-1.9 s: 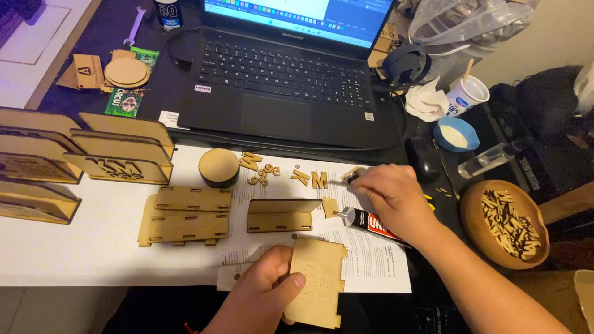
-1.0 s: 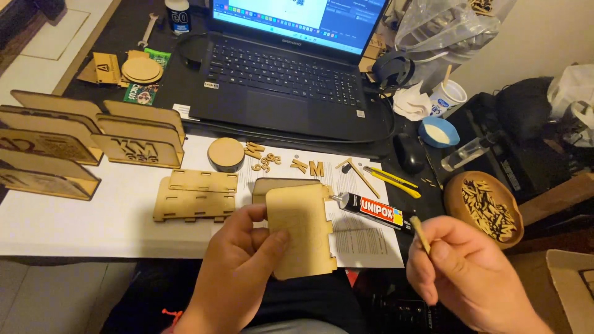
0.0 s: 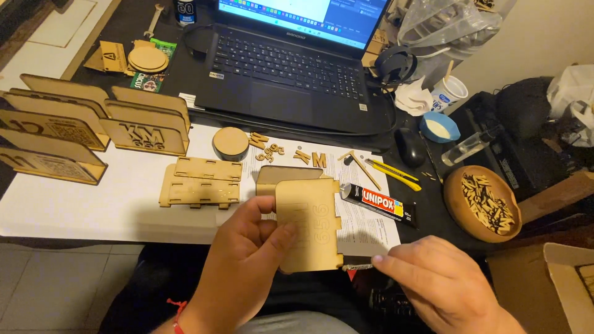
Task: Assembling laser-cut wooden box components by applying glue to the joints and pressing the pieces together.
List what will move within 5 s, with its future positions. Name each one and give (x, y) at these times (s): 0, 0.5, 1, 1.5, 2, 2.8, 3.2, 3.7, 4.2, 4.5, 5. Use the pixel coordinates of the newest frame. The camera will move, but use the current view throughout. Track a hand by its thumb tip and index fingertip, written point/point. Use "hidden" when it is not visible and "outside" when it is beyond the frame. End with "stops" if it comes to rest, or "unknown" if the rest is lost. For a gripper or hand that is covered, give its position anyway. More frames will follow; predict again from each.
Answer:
wooden tabbed panel engraved KM 656: (307, 225) (310, 226) (315, 235) (324, 252) (331, 302) (334, 329) outside outside outside outside (325, 332)
thin wooden glue applicator stick: (362, 266) (360, 267) (361, 285) (381, 290) outside outside outside outside outside outside outside
left hand: (294, 225)/(298, 209) (295, 227)/(298, 208) (300, 231)/(312, 217) (309, 253)/(324, 229) (323, 299)/(336, 275) (333, 328)/(334, 296) (333, 330)/(335, 295) outside/(337, 304) outside/(327, 297) outside/(320, 291) outside/(307, 287)
right hand: (400, 280)/(377, 259) (399, 277)/(374, 260) (375, 281)/(364, 278) (407, 294)/(391, 282) outside outside outside outside outside outside outside

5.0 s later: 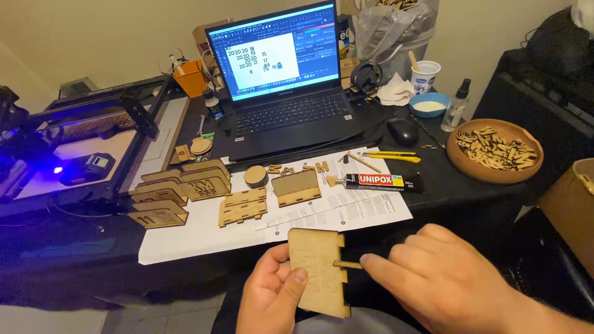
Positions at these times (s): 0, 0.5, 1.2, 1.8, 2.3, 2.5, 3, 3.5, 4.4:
wooden tabbed panel engraved KM 656: (317, 272) (317, 273) (312, 268) (312, 270) (314, 275) (316, 277) (320, 284) (323, 287) (310, 300)
thin wooden glue applicator stick: (351, 265) (355, 255) (353, 251) (354, 248) (354, 256) (351, 253) (355, 278) (357, 271) (360, 256)
left hand: (303, 269)/(302, 248) (304, 270)/(301, 249) (297, 273)/(292, 248) (297, 275)/(292, 250) (301, 268)/(306, 253) (304, 271)/(310, 255) (309, 277)/(322, 260) (315, 283)/(328, 267) (294, 264)/(341, 303)
right hand: (383, 278)/(366, 261) (388, 271)/(373, 253) (385, 268)/(370, 251) (383, 263)/(366, 247) (385, 265)/(370, 252) (381, 261)/(368, 250) (377, 280)/(364, 276) (387, 280)/(373, 265) (382, 268)/(375, 254)

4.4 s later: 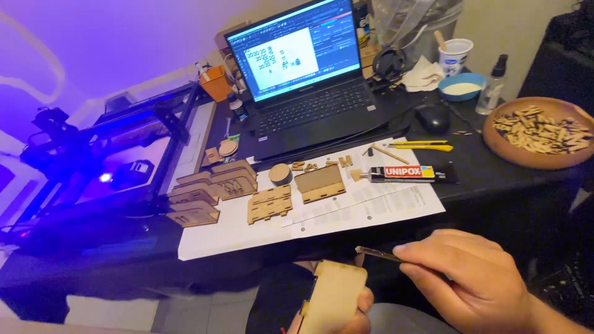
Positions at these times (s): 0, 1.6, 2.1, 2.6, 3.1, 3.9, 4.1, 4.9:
wooden tabbed panel engraved KM 656: (333, 297) (329, 294) (332, 294) (328, 295) (335, 302) (340, 299) (341, 299) (345, 301)
thin wooden glue applicator stick: (380, 254) (326, 287) (339, 293) (352, 286) (352, 284) (367, 271) stops
left hand: (316, 261)/(364, 300) (343, 282)/(354, 286) (335, 280)/(355, 284) (335, 276)/(346, 295) (339, 284)/(344, 296) (328, 271)/(346, 274) (328, 272)/(348, 274) (331, 273)/(351, 280)
right hand: (404, 267)/(396, 251) (355, 311)/(354, 308) (371, 326)/(360, 311) (382, 302)/(381, 295) (374, 286)/(377, 292) (394, 276)/(389, 274) (396, 277)/(392, 277) (395, 275)/(391, 267)

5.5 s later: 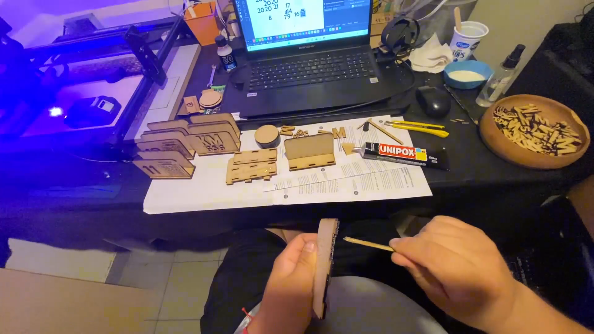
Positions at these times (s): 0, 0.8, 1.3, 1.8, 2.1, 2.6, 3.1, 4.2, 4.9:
wooden tabbed panel engraved KM 656: (325, 266) (322, 266) (278, 222) (260, 191) (269, 174) (303, 143) (304, 132) (305, 151) (306, 152)
thin wooden glue applicator stick: (368, 244) (373, 234) (406, 168) (405, 129) (361, 136) (359, 141) stops
left hand: (313, 243)/(333, 248) (308, 241)/(328, 244) (264, 211)/(272, 208) (247, 192)/(248, 181) (256, 173)/(261, 165) (292, 133)/(304, 132) (284, 123)/(285, 128) (292, 151)/(283, 160) (291, 151)/(283, 161)
right hand: (395, 258)/(394, 247) (400, 229)/(392, 244) (428, 172)/(411, 176) (422, 132)/(417, 131) (380, 134)/(373, 136) (365, 113)/(358, 113) (336, 122)/(337, 122) (335, 149)/(332, 144) (336, 152)/(334, 146)

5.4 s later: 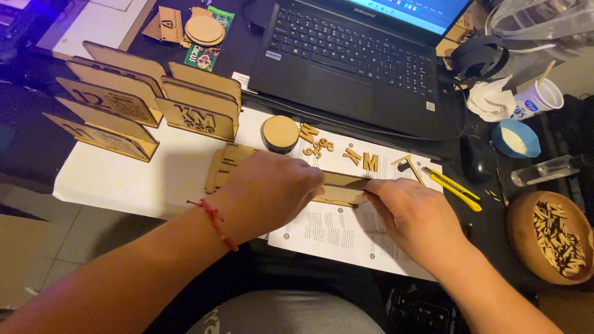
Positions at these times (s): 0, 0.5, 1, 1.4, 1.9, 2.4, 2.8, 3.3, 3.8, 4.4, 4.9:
wooden tabbed panel engraved KM 656: (335, 189) (333, 189) (332, 191) (332, 190) (332, 191) (335, 193) (341, 192) (379, 191) (469, 296) outside outside
slotted wooden base with upright panel: (338, 192) (338, 192) (338, 192) (338, 192) (338, 192) (338, 192) (342, 182) (371, 200) (441, 289) outside outside
left hand: (321, 188)/(301, 193) (309, 184)/(306, 191) (291, 184)/(310, 192) (305, 193)/(307, 196) (310, 186)/(309, 191) (318, 189)/(303, 194) (319, 183)/(300, 191) (343, 169)/(341, 182) (414, 261)/(382, 279) outside unknown
right hand: (372, 199)/(369, 187) (371, 202)/(365, 184) (372, 205)/(365, 189) (368, 206)/(364, 193) (368, 205)/(360, 190) (367, 202)/(364, 190) (351, 246)/(353, 229) (392, 245)/(413, 214) outside/(552, 192) outside outside

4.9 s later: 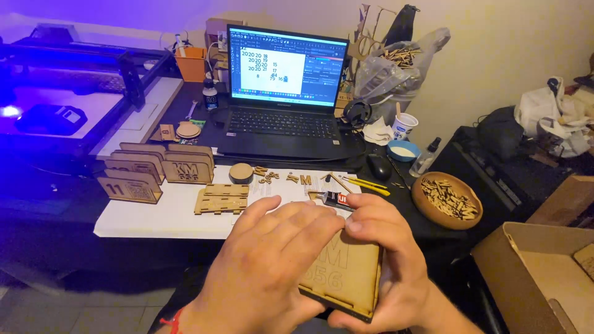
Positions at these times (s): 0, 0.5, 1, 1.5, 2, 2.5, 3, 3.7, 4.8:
wooden tabbed panel engraved KM 656: (338, 269) (337, 276) (346, 282) (331, 295) (334, 302) (335, 305) (332, 302) (336, 306) (329, 301)
slotted wooden base with upright panel: (336, 302) (334, 310) (344, 318) (331, 332) outside outside outside outside outside
left hand: (333, 278)/(341, 225) (342, 281)/(337, 229) outside/(310, 233) outside/(312, 250) outside/(312, 262) outside/(314, 261) outside/(315, 256) outside/(315, 257) outside/(310, 256)
right hand: (336, 321)/(354, 232) (335, 329)/(352, 243) outside/(378, 239) outside/(355, 242) outside/(358, 257) outside/(359, 259) outside/(358, 256) outside/(360, 257) outside/(352, 256)

